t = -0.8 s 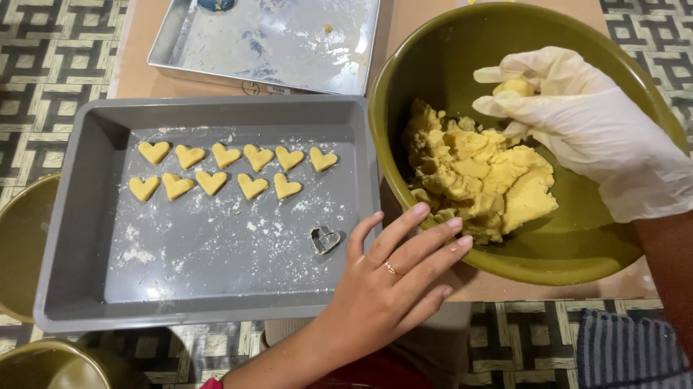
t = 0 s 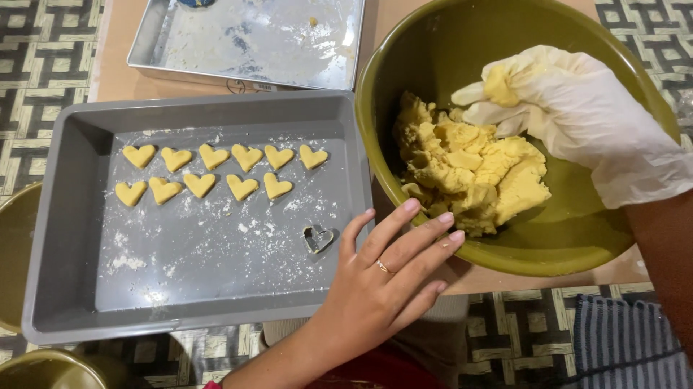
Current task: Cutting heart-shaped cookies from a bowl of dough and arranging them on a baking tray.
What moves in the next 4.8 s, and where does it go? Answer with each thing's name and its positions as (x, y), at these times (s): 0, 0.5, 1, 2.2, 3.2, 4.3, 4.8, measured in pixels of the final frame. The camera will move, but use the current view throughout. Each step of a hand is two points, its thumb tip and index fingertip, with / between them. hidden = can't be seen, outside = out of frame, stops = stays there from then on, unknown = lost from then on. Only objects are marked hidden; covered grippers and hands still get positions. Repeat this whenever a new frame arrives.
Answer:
small piece of yellow dough: (501, 86) (497, 82) (501, 74) (533, 83) (531, 44) (548, 46) (533, 57)
right hand: (504, 85)/(493, 79) (492, 99)/(485, 72) (488, 97)/(486, 66) (527, 63)/(530, 68) (523, 70)/(519, 36) (519, 63)/(527, 44) (511, 77)/(524, 49)

